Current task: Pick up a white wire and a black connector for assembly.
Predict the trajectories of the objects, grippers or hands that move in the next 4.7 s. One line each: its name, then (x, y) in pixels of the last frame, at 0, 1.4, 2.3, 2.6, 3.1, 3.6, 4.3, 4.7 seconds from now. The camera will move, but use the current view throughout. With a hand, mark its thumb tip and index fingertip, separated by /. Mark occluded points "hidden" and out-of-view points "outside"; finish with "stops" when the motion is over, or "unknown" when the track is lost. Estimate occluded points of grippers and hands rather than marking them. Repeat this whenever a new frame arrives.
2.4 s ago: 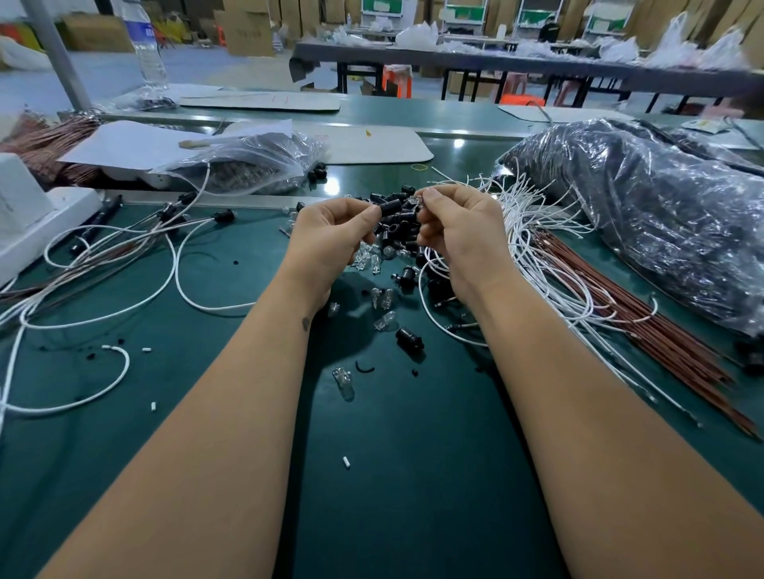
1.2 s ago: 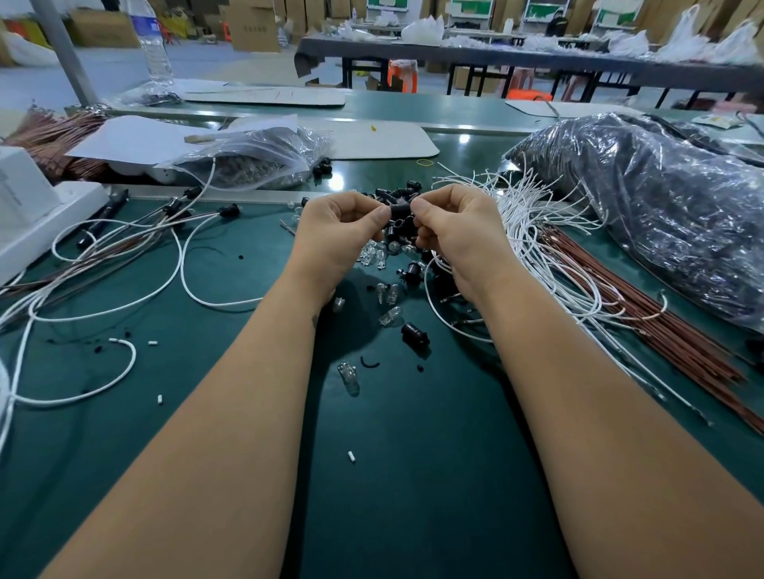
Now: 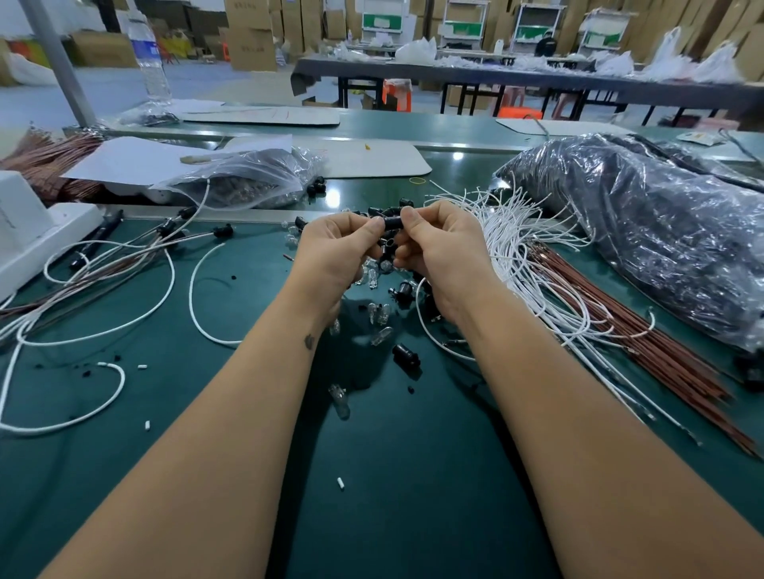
black cylindrical connector: (393, 223) (349, 202) (388, 243) (388, 243) (380, 235) (380, 223) (384, 218) (388, 216)
white wire: (227, 343) (191, 361) (216, 364) (216, 367) (201, 371) (202, 370) stops
brown wire: hidden hidden (276, 258) (277, 258) (269, 261) (266, 267) (264, 268) (262, 272)
left hand: (379, 219)/(383, 233) (339, 216)/(340, 224) (378, 235)/(386, 240) (380, 235)/(387, 241) (373, 241)/(379, 246) (365, 231)/(371, 237) (366, 226)/(372, 223) (371, 227)/(373, 227)
right hand: (403, 213)/(405, 224) (435, 214)/(433, 211) (385, 221)/(388, 232) (383, 226)/(384, 236) (381, 229)/(382, 233) (407, 229)/(401, 219) (408, 208)/(409, 219) (408, 207)/(409, 211)

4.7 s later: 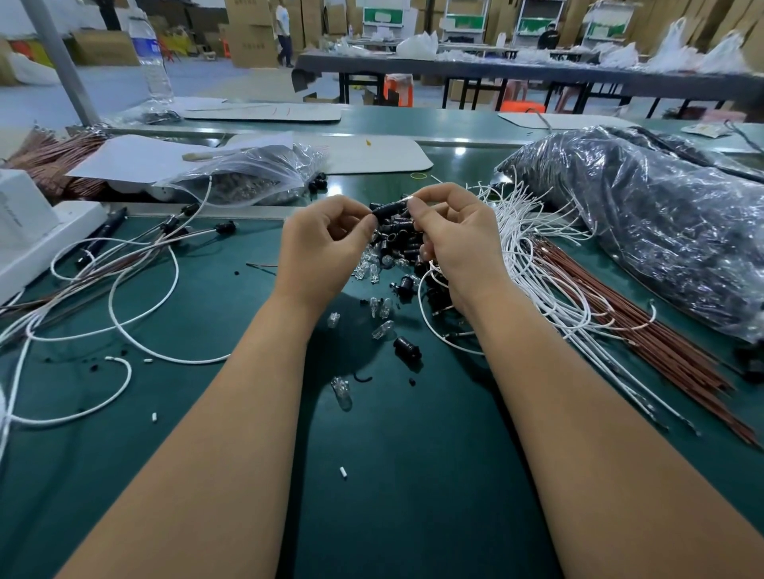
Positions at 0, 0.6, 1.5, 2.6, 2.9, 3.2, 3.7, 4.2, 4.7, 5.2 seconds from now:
black cylindrical connector: (388, 210) (388, 222) (397, 210) (357, 190) (379, 214) (379, 225) (383, 235) (383, 226) (379, 219) (390, 225)
white wire: (210, 362) (212, 364) (210, 362) (219, 332) (225, 342) (223, 348) (224, 351) (218, 355) (214, 359) (212, 368)
brown wire: (264, 267) (261, 266) (261, 272) (265, 267) (260, 273) (251, 279) (255, 281) stops
left hand: (372, 221)/(374, 221) (380, 231)/(378, 230) (377, 233)/(388, 222) (355, 201)/(362, 201) (365, 222)/(376, 217) (368, 225)/(373, 230) (374, 236)/(380, 241) (367, 229)/(375, 232) (359, 225)/(366, 228) (381, 235)/(379, 237)
right hand: (408, 202)/(409, 205) (404, 212)/(397, 214) (394, 219)/(391, 210) (388, 217)/(385, 211) (381, 214)/(384, 211) (384, 222)/(386, 220) (389, 230)/(387, 232) (388, 229)/(391, 226) (413, 210)/(409, 208) (407, 211)/(407, 217)

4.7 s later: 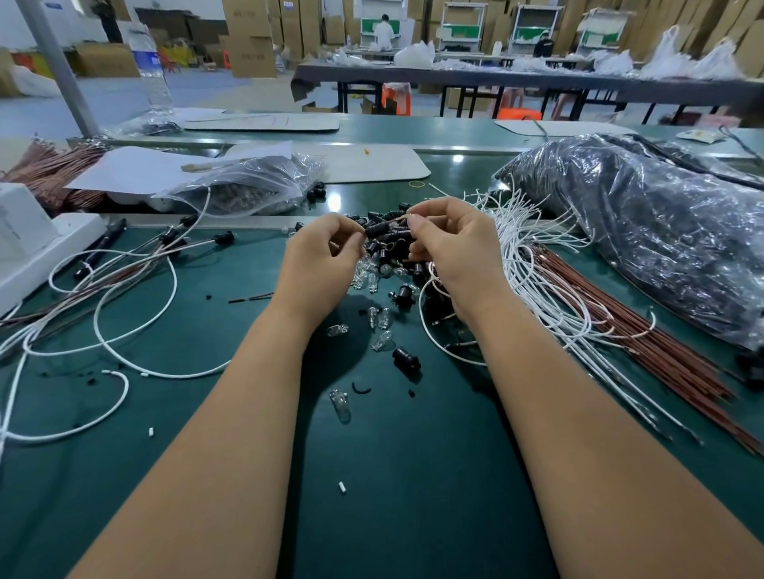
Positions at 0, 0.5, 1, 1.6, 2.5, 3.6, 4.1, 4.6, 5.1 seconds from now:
black cylindrical connector: (377, 229) (388, 234) (382, 225) (393, 230) (361, 203) (387, 237) (389, 237) (392, 243) (391, 244)
white wire: (212, 371) (211, 380) (205, 381) (199, 376) (205, 370) (200, 394) (198, 394) (190, 397) (185, 399)
brown wire: (255, 297) (256, 295) (251, 298) (247, 297) hidden hidden hidden (278, 261) (263, 271)
left hand: (357, 235)/(365, 238) (379, 245)/(377, 246) (384, 238)/(376, 246) (377, 256)/(390, 234) (364, 210)/(369, 202) (371, 239)/(382, 251) (376, 243)/(380, 253) (379, 246)/(382, 253) (383, 248)/(378, 250)
right hand: (411, 220)/(407, 218) (405, 221)/(405, 227) (381, 237)/(385, 222) (393, 234)/(396, 224) (404, 215)/(400, 220) (408, 223)/(405, 227) (404, 228)/(401, 229) (403, 234)/(403, 240) (404, 236)/(401, 242)

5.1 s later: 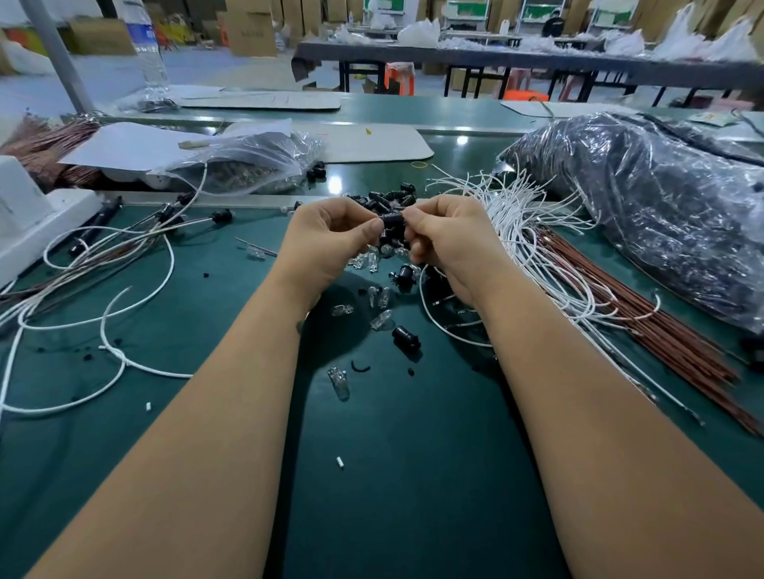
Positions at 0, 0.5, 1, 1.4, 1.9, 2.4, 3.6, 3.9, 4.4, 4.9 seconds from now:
black cylindrical connector: (393, 222) (386, 219) (389, 211) (365, 189) (385, 218) (393, 202) (386, 211) (380, 208) (394, 213) (395, 212)
left hand: (384, 226)/(379, 228) (377, 219)/(372, 227) (378, 215)/(383, 221) (353, 203)/(359, 203) (380, 220)/(383, 224) (377, 226)/(386, 216) (372, 220)/(375, 217) (369, 216)/(370, 213) (382, 225)/(379, 224) (379, 221)/(381, 221)
right hand: (406, 214)/(402, 221) (395, 208)/(404, 219) (401, 196)/(396, 203) (420, 202)/(414, 202) (387, 211)/(385, 219) (390, 208)/(402, 193) (417, 204)/(410, 198) (410, 200)/(408, 201) (417, 201)/(413, 202) (416, 204)/(412, 205)

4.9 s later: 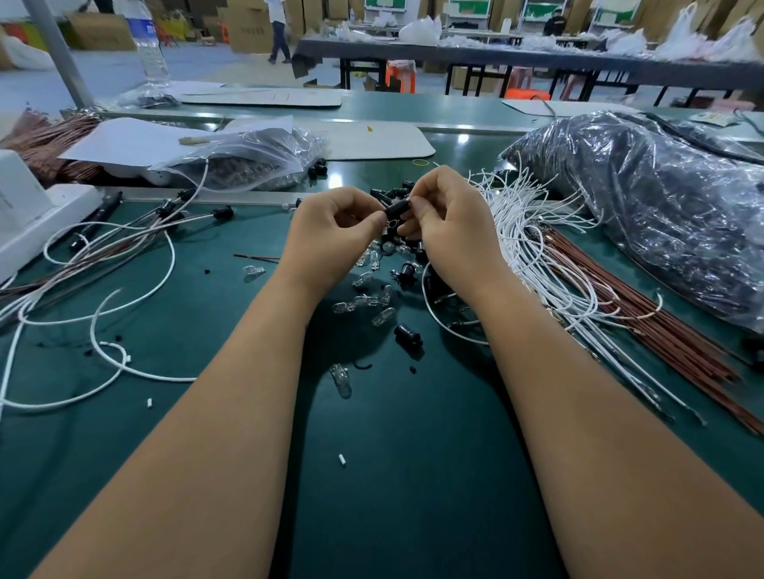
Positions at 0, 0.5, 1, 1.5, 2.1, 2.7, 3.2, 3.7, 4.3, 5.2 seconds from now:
black cylindrical connector: (398, 209) (392, 212) (395, 200) (406, 202) (384, 191) (388, 211) (389, 213) (393, 210) (387, 205) (400, 208)
white wire: (185, 380) (187, 380) (204, 363) (206, 357) (205, 364) (188, 367) (182, 371) (187, 373) (188, 378) (206, 359)
brown wire: (260, 258) (256, 265) (259, 276) (252, 284) (260, 275) (250, 271) (249, 268) (254, 271) (236, 288) (243, 286)
left hand: (381, 218)/(383, 218) (384, 224)/(382, 226) (394, 224)/(394, 226) (393, 227)/(405, 213) (380, 211)/(383, 207) (380, 216)/(382, 220) (382, 223)/(381, 222) (380, 226)/(390, 211) (376, 223)/(380, 207) (391, 224)/(391, 233)
right hand: (418, 201)/(415, 202) (409, 202)/(400, 203) (394, 210)/(400, 208) (406, 195)/(411, 168) (378, 212)/(385, 191) (393, 204)/(392, 202) (392, 213)/(392, 207) (398, 211)/(399, 197) (414, 203)/(406, 201) (419, 198)/(413, 203)

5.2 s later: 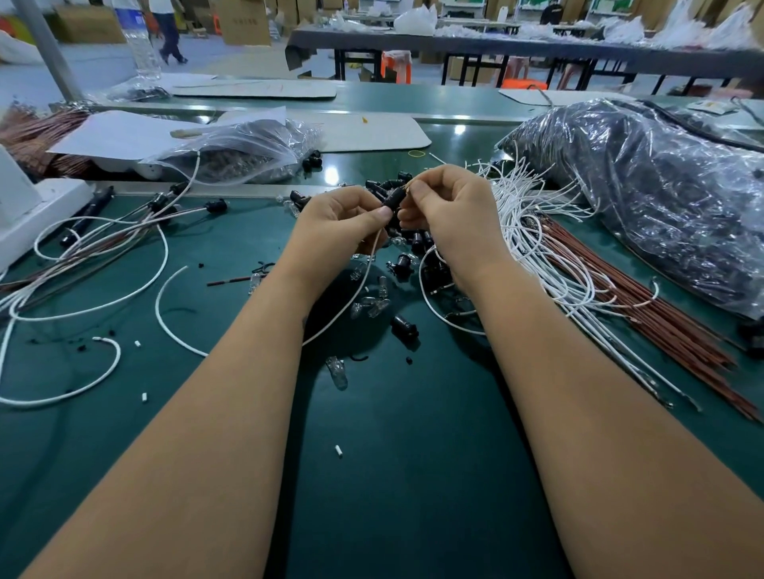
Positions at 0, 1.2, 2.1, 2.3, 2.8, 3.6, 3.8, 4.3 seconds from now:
black cylindrical connector: (395, 198) (365, 181) (357, 167) (371, 180) (385, 206) (397, 200) (392, 210) (392, 206)
white wire: (201, 353) (164, 386) (160, 386) (167, 385) (173, 386) (176, 382) stops
brown wire: (236, 279) (236, 288) (244, 272) (241, 265) (231, 288) (252, 275) (257, 272) (259, 271)
left hand: (386, 215)/(386, 224) (364, 194)/(371, 185) (362, 183)/(365, 170) (369, 197)/(376, 187) (377, 211)/(379, 214) (379, 209)/(383, 213) (381, 206)/(385, 217) (387, 212)/(382, 209)
right hand: (414, 189)/(408, 194) (377, 229)/(375, 214) (393, 181)/(392, 177) (408, 168)/(401, 168) (391, 190)/(391, 197) (407, 185)/(408, 194) (389, 194)/(393, 206) (389, 198)/(395, 202)

